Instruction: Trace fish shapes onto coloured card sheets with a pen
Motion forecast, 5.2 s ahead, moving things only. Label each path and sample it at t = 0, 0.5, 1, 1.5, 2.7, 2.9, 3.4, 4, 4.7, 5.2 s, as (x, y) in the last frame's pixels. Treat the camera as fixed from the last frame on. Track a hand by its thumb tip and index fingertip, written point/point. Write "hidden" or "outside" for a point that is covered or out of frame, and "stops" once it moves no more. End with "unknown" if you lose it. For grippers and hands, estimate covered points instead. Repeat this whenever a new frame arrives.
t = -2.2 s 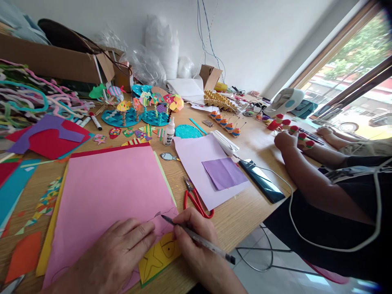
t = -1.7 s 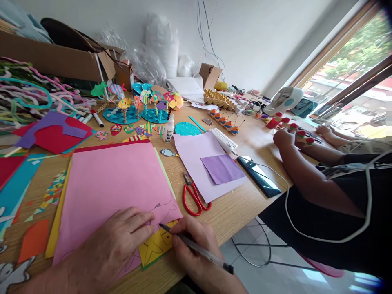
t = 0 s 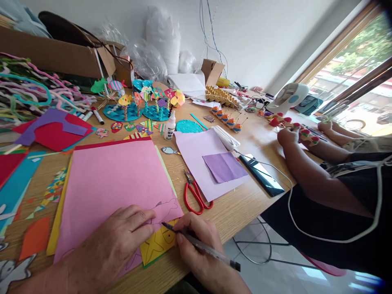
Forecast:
ballpoint pen with black ends: (201, 244) (198, 247) (198, 247) (197, 246) (200, 247) (202, 246) (202, 248) (202, 247) (213, 243) (222, 265)
left hand: (137, 232)/(162, 230) (137, 231)/(159, 233) (138, 233)/(160, 232) (136, 232)/(160, 232) (135, 233)/(165, 227) (135, 233)/(164, 228) (134, 235)/(164, 228) (136, 233)/(162, 231) (136, 233)/(161, 231) (115, 216)/(137, 209)
right hand: (182, 237)/(174, 237) (179, 237)/(172, 238) (180, 237)/(173, 239) (180, 236)/(172, 237) (183, 236)/(174, 237) (184, 235)/(175, 236) (184, 236)/(176, 238) (185, 237)/(175, 237) (193, 229)/(188, 231) (206, 244)/(201, 246)

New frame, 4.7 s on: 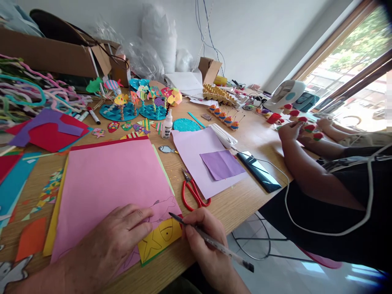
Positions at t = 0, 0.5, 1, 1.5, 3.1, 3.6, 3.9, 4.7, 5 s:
ballpoint pen with black ends: (209, 239) (218, 260) (207, 236) (203, 225) (218, 175) (247, 206) (167, 234) (195, 194) (203, 197)
small dark purple card sheet: (222, 164) (222, 164) (222, 164) (222, 164) (223, 163) (207, 174) (151, 209) (135, 205) (134, 216)
left hand: (134, 231)/(159, 229) (112, 215)/(134, 208) (83, 230)/(106, 211) (74, 203)/(96, 185) (139, 177)/(145, 170) (157, 185)/(167, 179) (151, 210)/(154, 209) (108, 210)/(111, 205) (47, 243)/(97, 218)
right hand: (190, 226)/(185, 229) (203, 240)/(198, 243) (192, 221)/(183, 219) (190, 215)/(184, 211) (221, 178)/(213, 176) (233, 186)/(218, 187) (162, 257)/(154, 259) (172, 198)/(180, 190) (175, 194)/(180, 189)

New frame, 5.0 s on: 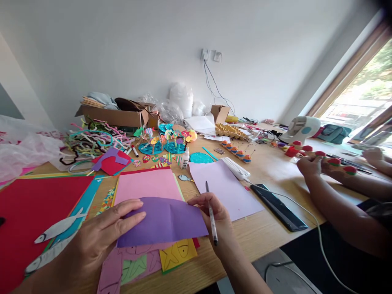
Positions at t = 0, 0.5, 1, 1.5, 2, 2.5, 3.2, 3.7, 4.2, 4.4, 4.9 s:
ballpoint pen with black ends: (211, 213) (201, 209) (201, 208) (181, 263) (169, 262) (189, 242) (182, 213) (180, 215) (182, 215) (186, 215) (198, 226)
small dark purple card sheet: (162, 221) (158, 225) (155, 217) (145, 236) (147, 233) (153, 228) (154, 235) (155, 237) (157, 235) (158, 234) (156, 237)
slim white paper fish template: (59, 227) (59, 227) (59, 227) (59, 227) (59, 227) (59, 227) (59, 227) (65, 225) (70, 223) (64, 225) (70, 222)
left hand: (120, 223)/(144, 215) (116, 242)/(141, 233) (115, 217)/(134, 218) (127, 199)/(137, 202) (140, 204)/(146, 204) (132, 207)/(136, 212) (119, 255)/(130, 259) (80, 224)/(97, 220) (45, 247)/(72, 227) (36, 237)/(61, 220) (54, 225)/(70, 220)
right hand: (191, 208)/(194, 206) (184, 210)/(186, 201) (183, 210)/(182, 200) (171, 257)/(161, 252) (166, 260)/(155, 265) (176, 236)/(172, 233) (180, 216)/(171, 214) (181, 216)/(169, 214) (179, 217)/(173, 212) (183, 214)/(175, 210) (189, 222)/(182, 218)

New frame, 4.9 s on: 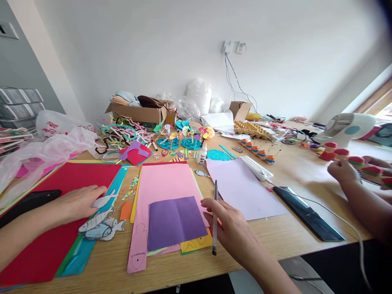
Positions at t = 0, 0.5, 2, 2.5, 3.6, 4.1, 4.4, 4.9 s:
ballpoint pen with black ends: (216, 217) (222, 227) (167, 203) (163, 206) (177, 214) (170, 229) stops
slim white paper fish template: (103, 201) (126, 205) (159, 225) (157, 227) stops
left hand: (94, 200)/(105, 198) (120, 208)/(131, 198) (140, 229)/(156, 240) (136, 235)/(157, 241) (135, 242)/(157, 240) (134, 245)/(157, 239) (135, 243)/(156, 240) (138, 246)/(158, 239)
right hand: (207, 213)/(200, 208) (207, 218)/(201, 215) (161, 211)/(157, 206) (157, 213)/(153, 208) (167, 221)/(165, 212) (160, 243)/(158, 225) stops

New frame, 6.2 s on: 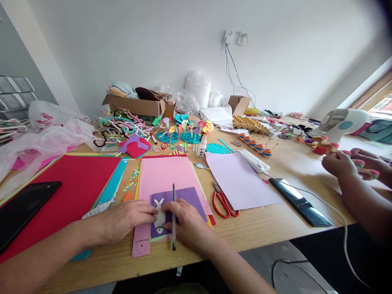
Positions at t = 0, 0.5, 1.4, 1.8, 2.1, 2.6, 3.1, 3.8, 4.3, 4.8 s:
ballpoint pen with black ends: (174, 217) (174, 218) (186, 223) (175, 218) (173, 218) (173, 220) (175, 228) (182, 237) (184, 238) (186, 236)
left hand: (143, 219)/(160, 225) (145, 215)/(160, 225) (151, 207)/(159, 219) (151, 206)/(160, 216) (152, 207)/(158, 217) (154, 209)/(159, 221) (155, 210)/(156, 223) (147, 218)/(160, 229) (146, 220)/(159, 231) (147, 226)/(154, 240)
right hand: (164, 227)/(160, 214) (164, 227)/(161, 214) (174, 222)/(164, 222) (166, 219)/(161, 219) (165, 219)/(160, 219) (164, 220)/(160, 221) (166, 228)/(161, 230) (171, 235)/(166, 239) (172, 239)/(166, 241) (174, 238)/(170, 241)

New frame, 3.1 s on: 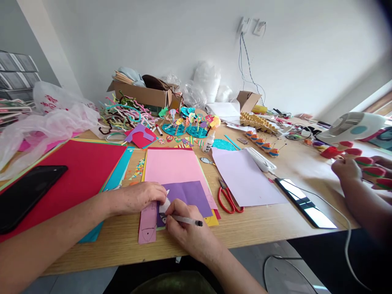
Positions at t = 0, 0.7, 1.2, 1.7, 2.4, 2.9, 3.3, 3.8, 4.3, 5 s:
ballpoint pen with black ends: (182, 219) (189, 228) (191, 229) (192, 227) (193, 228) (194, 226) (197, 223) (194, 223) (194, 214) (195, 214)
left hand: (161, 200)/(162, 213) (153, 208)/(165, 219) (152, 209)/(164, 220) (153, 215)/(160, 229) (155, 219)/(162, 230) (154, 218)/(161, 230) (154, 219)/(161, 230) (154, 219)/(164, 230) (153, 219)/(163, 229) (152, 217)/(167, 226)
right hand: (172, 219)/(168, 220) (177, 225)/(173, 229) (179, 229)/(173, 231) (180, 228)/(177, 231) (180, 227)/(179, 229) (181, 227)/(180, 230) (183, 225)/(182, 227) (182, 225)/(181, 227) (184, 216)/(183, 217) (184, 215)/(183, 216)

